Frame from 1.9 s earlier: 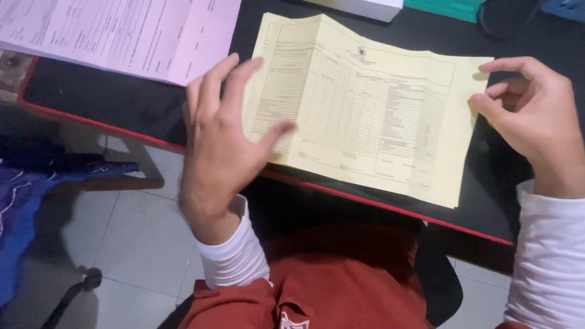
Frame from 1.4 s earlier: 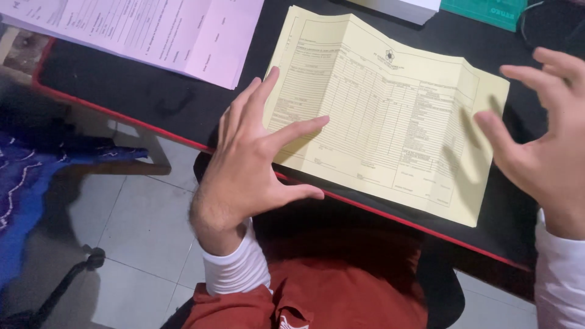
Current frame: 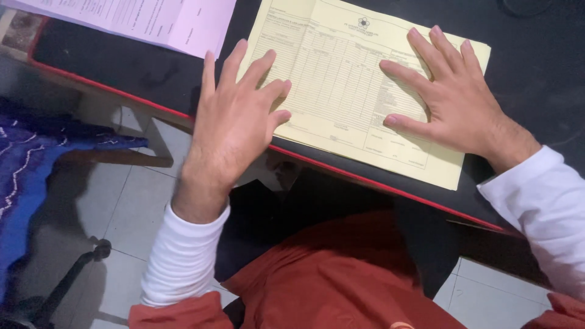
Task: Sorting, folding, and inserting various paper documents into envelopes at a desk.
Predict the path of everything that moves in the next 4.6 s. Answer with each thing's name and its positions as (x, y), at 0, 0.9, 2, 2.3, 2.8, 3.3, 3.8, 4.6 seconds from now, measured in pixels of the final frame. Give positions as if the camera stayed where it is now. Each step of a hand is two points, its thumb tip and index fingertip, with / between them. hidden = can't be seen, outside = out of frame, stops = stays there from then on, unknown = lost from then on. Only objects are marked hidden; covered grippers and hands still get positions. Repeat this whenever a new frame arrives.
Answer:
white envelope: outside outside hidden hidden hidden hidden outside (312, 171)
left hand: (287, 117)/(284, 91) (289, 142)/(327, 28) (264, 141)/(292, 17) (267, 141)/(277, 21) (284, 131)/(276, 22) unknown
right hand: (389, 122)/(385, 66) (386, 151)/(385, 24) (393, 154)/(386, 54) (389, 160)/(369, 57) (398, 160)/(331, 69) (392, 164)/(333, 68) (418, 68)/(404, 30) (385, 166)/(368, 137)

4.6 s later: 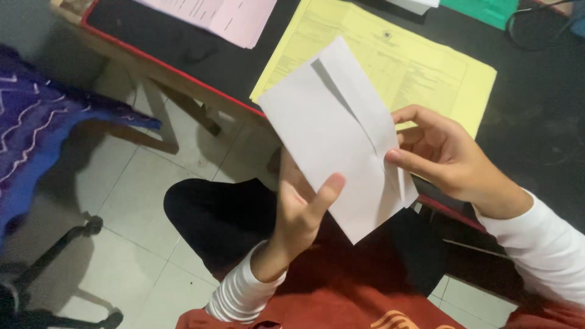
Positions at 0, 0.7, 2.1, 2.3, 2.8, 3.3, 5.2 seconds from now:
white envelope: (336, 139) (335, 150) (368, 124) (364, 131) (385, 37) outside outside
left hand: (334, 179)/(307, 138) (347, 195)/(337, 175) (323, 130)/(313, 154) (326, 142)/(293, 119) (339, 37)/outside outside (397, 189)/(426, 180)
right hand: (394, 155)/(381, 128) (361, 195)/(361, 117) (402, 136)/(424, 81) (396, 148)/(397, 106) (441, 32)/(443, 3) outside unknown

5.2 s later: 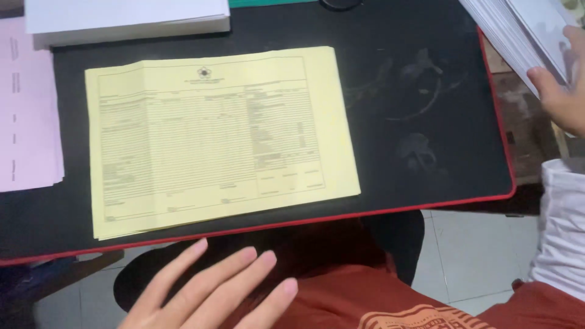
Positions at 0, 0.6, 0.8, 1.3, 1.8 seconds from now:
white envelope: hidden (472, 97) (329, 217) (335, 193) (326, 211)
left hand: (267, 306)/(294, 269) (366, 299)/(347, 228) (343, 286)/(300, 205) (323, 261)/(316, 235) (264, 254)/(271, 227)

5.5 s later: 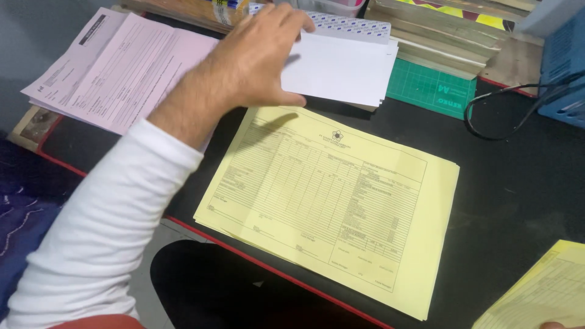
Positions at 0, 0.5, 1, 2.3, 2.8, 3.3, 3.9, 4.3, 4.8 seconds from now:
yellow form with two tables: hidden hidden (548, 292) outside (224, 322) (283, 291) (353, 260) (383, 287) (339, 198)
left hand: (301, 105)/(308, 30) (298, 92)/(318, 35) (314, 96)/(327, 41) outside outside outside/(215, 278) (241, 240)/(241, 228) (264, 262)/(268, 240) (234, 157)/(235, 152)

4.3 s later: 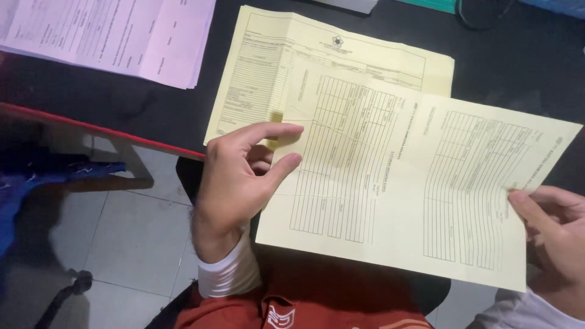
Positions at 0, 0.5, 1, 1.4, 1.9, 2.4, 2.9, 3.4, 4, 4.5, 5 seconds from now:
yellow form with two tables: (402, 169) (356, 87) (341, 92) (335, 95) (321, 107) (317, 105) (336, 107) (332, 106) (343, 96) (339, 97) (343, 94)
left hand: (298, 154)/(300, 130) (245, 54)/(247, 45) (276, 90)/(257, 57) (406, 203)/(398, 114) (445, 199)/(429, 113) (452, 189)/(422, 108) (344, 119)/(302, 76) (319, 129)/(287, 92) (317, 114)/(278, 84) (329, 119)/(276, 88) (317, 117)/(262, 87)
right hand: (517, 192)/(515, 196) (470, 108)/(474, 113) (438, 115)/(444, 99) (484, 90)/(491, 55) (452, 62)/(442, 32) (444, 59)/(441, 34) (435, 78)/(427, 45) (432, 96)/(421, 65) (442, 41)/(434, 11) (309, 25)/outside (341, 13)/outside

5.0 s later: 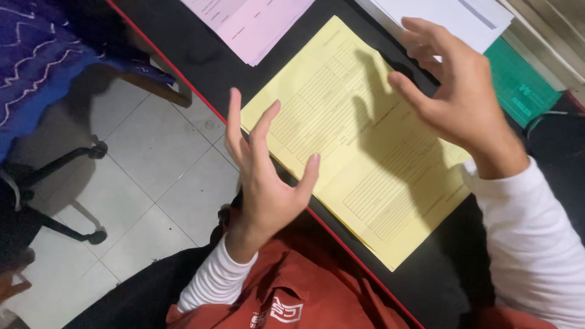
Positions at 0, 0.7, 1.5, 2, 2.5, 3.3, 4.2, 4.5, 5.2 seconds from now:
left hand: (317, 155)/(284, 109) (374, 242)/(415, 214) (369, 242)/(403, 211) (365, 202)/(394, 145) (321, 165)/(371, 123) (285, 174)/(364, 102) (277, 160)/(372, 79) (275, 161)/(371, 78) (385, 22)/(408, 20)
right hand: (395, 77)/(404, 27) (511, 153)/(511, 127) (496, 148)/(499, 132) (385, 193)/(400, 154) (379, 197)/(394, 149) (332, 191)/(356, 126) (334, 187)/(367, 119) (369, 201)/(406, 132) (408, 211)/(457, 150)

